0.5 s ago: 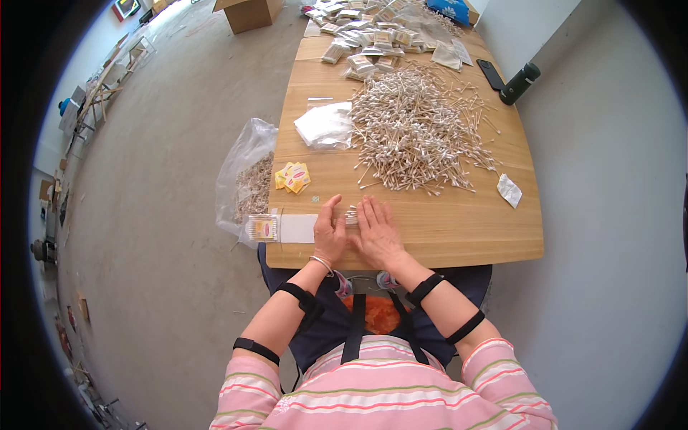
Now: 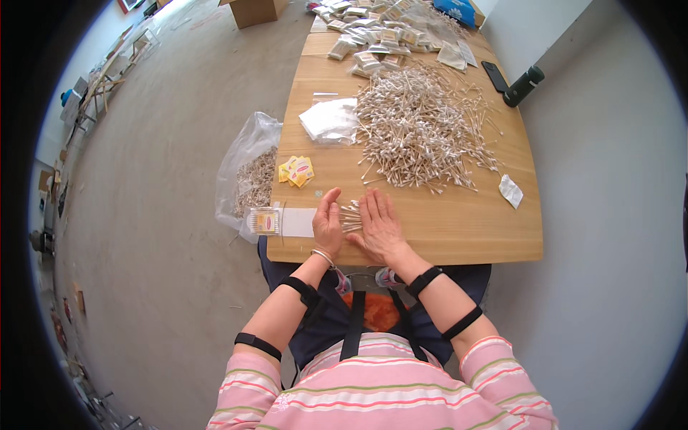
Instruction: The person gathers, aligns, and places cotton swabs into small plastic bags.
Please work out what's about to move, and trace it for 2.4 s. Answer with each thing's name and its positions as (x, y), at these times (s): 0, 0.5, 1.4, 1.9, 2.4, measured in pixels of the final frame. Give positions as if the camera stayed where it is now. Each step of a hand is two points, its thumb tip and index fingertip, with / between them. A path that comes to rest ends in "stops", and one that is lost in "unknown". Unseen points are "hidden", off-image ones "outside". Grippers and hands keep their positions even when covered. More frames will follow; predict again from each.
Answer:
right hand: (348, 238)/(364, 197) (344, 231)/(358, 192) (381, 206)/(397, 184) (371, 204)/(374, 188) (369, 205)/(367, 190)

